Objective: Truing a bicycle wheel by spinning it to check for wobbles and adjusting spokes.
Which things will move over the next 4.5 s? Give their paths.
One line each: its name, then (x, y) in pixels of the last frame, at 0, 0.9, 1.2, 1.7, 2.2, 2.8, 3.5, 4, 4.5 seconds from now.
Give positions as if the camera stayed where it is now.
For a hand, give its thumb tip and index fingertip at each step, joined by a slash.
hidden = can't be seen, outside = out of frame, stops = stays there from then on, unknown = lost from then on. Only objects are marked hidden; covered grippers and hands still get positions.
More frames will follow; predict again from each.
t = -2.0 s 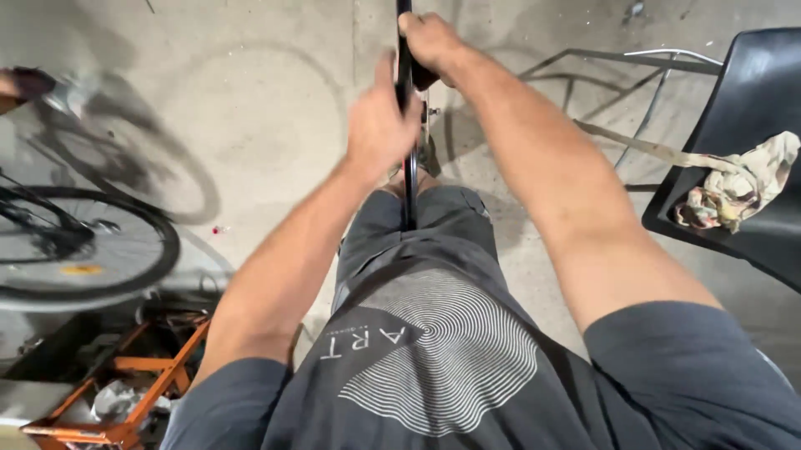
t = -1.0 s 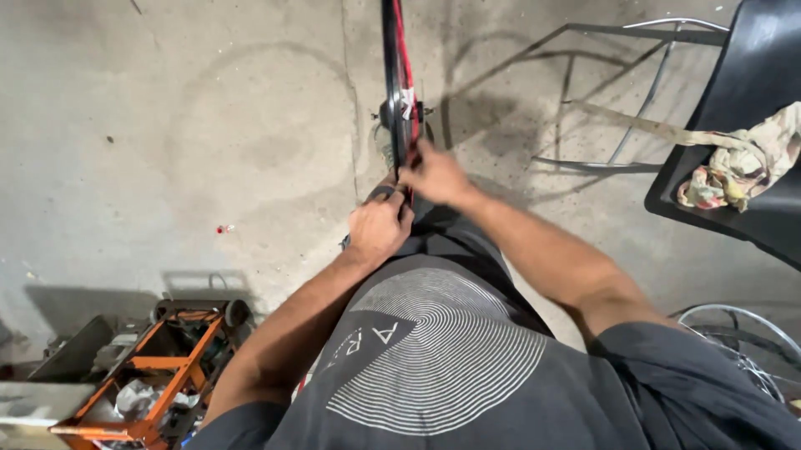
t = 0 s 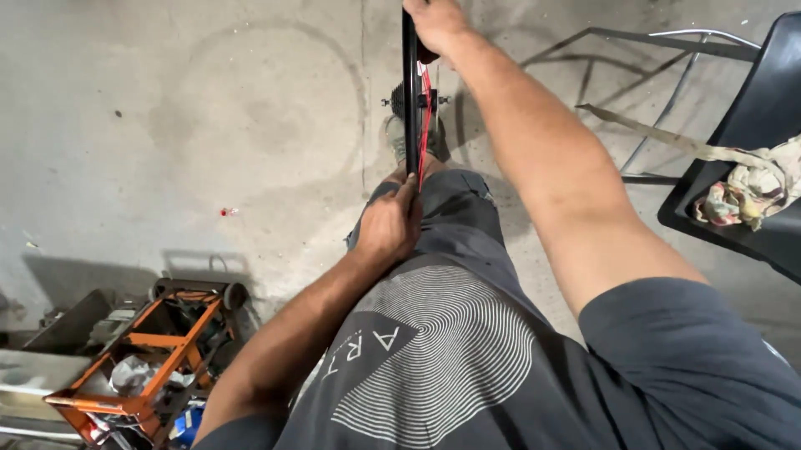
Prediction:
black bicycle wheel with red spokes: (416, 100) (428, 96) (423, 96) (413, 90) (423, 98) (410, 89) (414, 80) stops
left hand: (418, 200)/(414, 175) (423, 95)/(421, 67) (418, 198)/(419, 168) (418, 188)/(419, 161) (434, 72)/(424, 53) (411, 197)/(407, 164) (419, 155)/(410, 137) (417, 185)/(406, 152) (411, 185)/(409, 152)
right hand: outside/(410, 1) outside/(419, 3) outside/(419, 8) (406, 83)/(427, 67) (402, 68)/(413, 78) (387, 13)/(399, 15) (404, 103)/(413, 120) unknown

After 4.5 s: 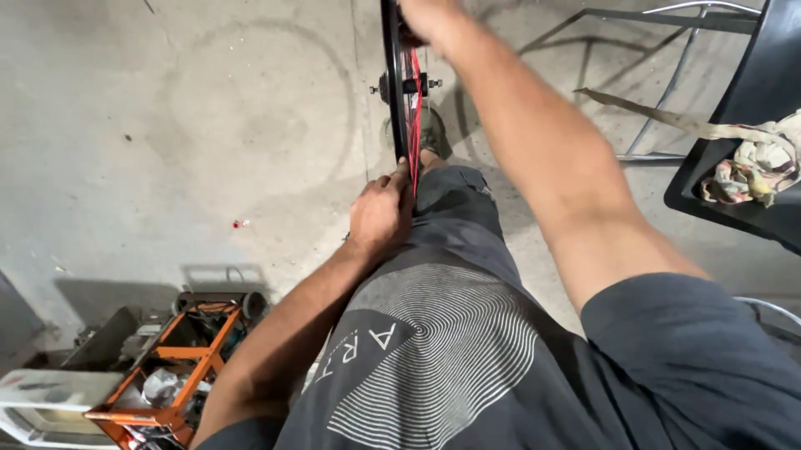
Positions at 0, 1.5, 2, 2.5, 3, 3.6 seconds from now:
black bicycle wheel with red spokes: (405, 86) (408, 84) (419, 79) (424, 95) (416, 89) (421, 104)
left hand: (408, 191)/(404, 159) (408, 188)/(406, 163) (415, 179)/(410, 166) (421, 143)/(405, 114) (407, 196)/(406, 164) (426, 105)/(415, 69)

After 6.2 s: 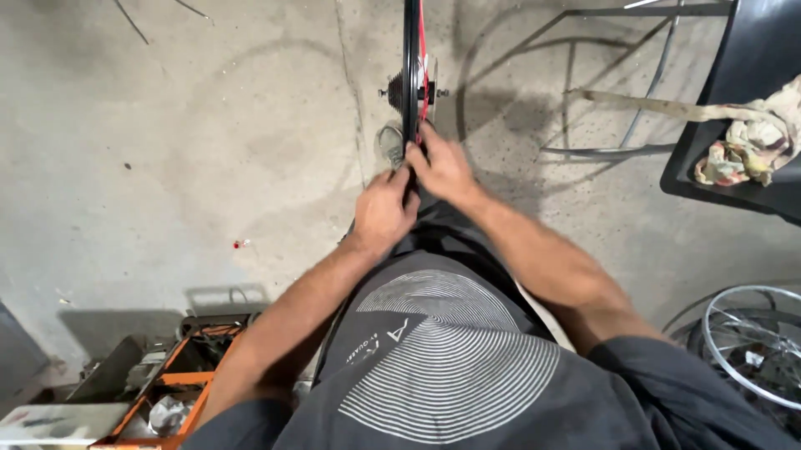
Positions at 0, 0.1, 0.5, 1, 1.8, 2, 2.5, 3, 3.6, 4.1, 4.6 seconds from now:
black bicycle wheel with red spokes: (414, 93) (410, 92) (401, 94) (407, 94) (425, 102) (414, 90) (412, 94) (433, 73) (206, 51) (54, 146) (325, 106)
roll of black tape: hidden hidden hidden hidden hidden hidden hidden (392, 144) outside outside outside
left hand: (413, 194)/(407, 177) (413, 159)/(407, 134) (412, 174)/(402, 140) (409, 203)/(410, 173) (429, 118)/(416, 79) (414, 199)/(410, 171) (406, 192)/(404, 161) (404, 138)/(400, 110) outside outside outside
right hand: (403, 146)/(413, 129) (406, 105)/(414, 104) unknown

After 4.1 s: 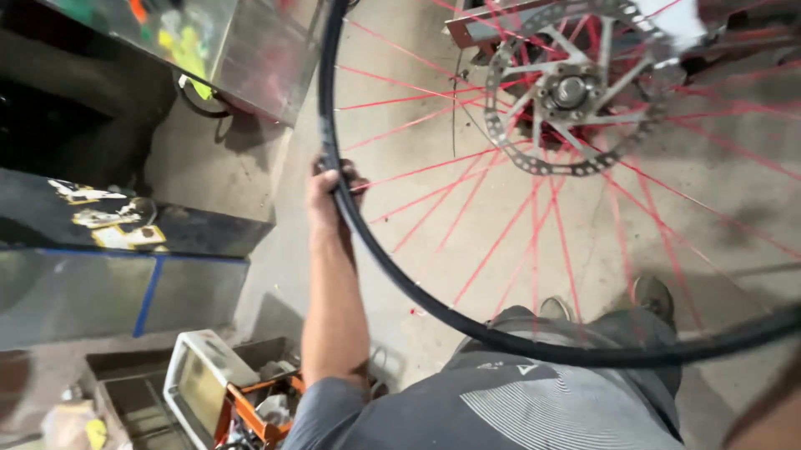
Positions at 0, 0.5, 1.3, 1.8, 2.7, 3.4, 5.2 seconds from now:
black bicycle wheel with red spokes: (557, 94) (770, 87) outside outside (797, 274) outside hidden
roll of black tape: (324, 169) (353, 148) outside hidden hidden (715, 271) outside
left hand: (337, 170)/(325, 154) (383, 156)/(364, 131) outside outside (795, 311)/(775, 313) (726, 255)/(725, 255) outside

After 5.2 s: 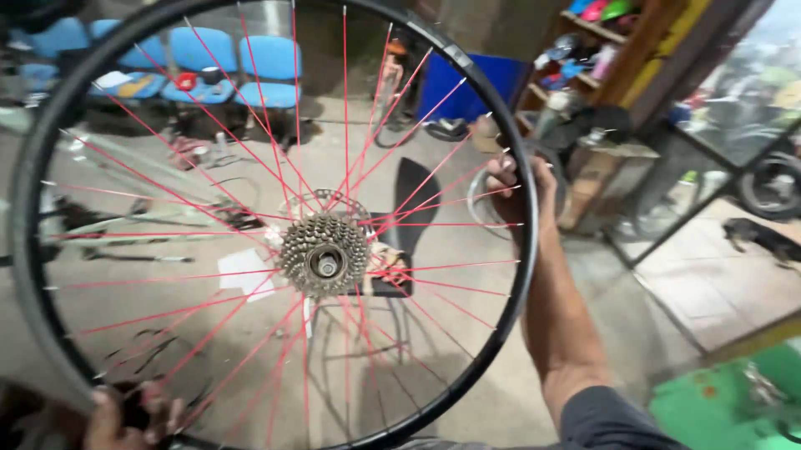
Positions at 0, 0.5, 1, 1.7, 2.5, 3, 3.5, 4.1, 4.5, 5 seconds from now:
black bicycle wheel with red spokes: (307, 244) (293, 212) (238, 230) (289, 274) (297, 334) (265, 345) (199, 364) (183, 432) (187, 432) (181, 429)
red-handled screwdriver: hidden hidden hidden hidden outside outside outside (87, 418) (112, 426) (117, 423)
right hand: (530, 160)/(508, 157) (586, 185)/(558, 170) (525, 18)/(512, 24) (352, 245)/(350, 254) (352, 312)/(358, 320) (283, 320)/(287, 327) (216, 357)/(222, 362) outside outside outside

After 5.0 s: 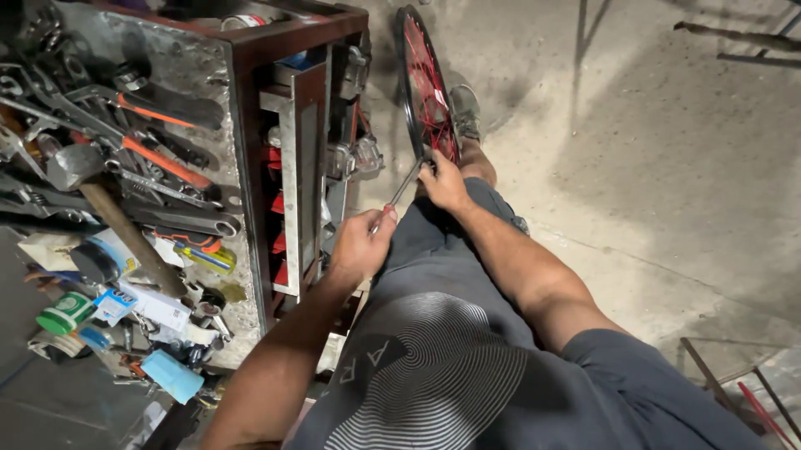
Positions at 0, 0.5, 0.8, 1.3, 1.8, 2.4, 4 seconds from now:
black bicycle wheel with red spokes: (428, 100) (425, 104) (427, 107) (430, 104) (429, 103) (430, 105) (448, 112)
red-handled screwdriver: (393, 202) (399, 200) (399, 168) (403, 174) (396, 177) (409, 207) (221, 312)
left hand: (395, 210)/(390, 227) (399, 209)/(384, 224) (390, 172)/(384, 201) (396, 185)/(392, 210) (384, 187)/(384, 206) (412, 221)/(408, 230) (235, 303)/(239, 299)
right hand: (419, 164)/(421, 156) (406, 172)/(412, 160) (402, 174)/(412, 160) (406, 173)/(414, 157) (403, 173)/(414, 156) (403, 181)/(410, 167) (453, 137)/(462, 139)

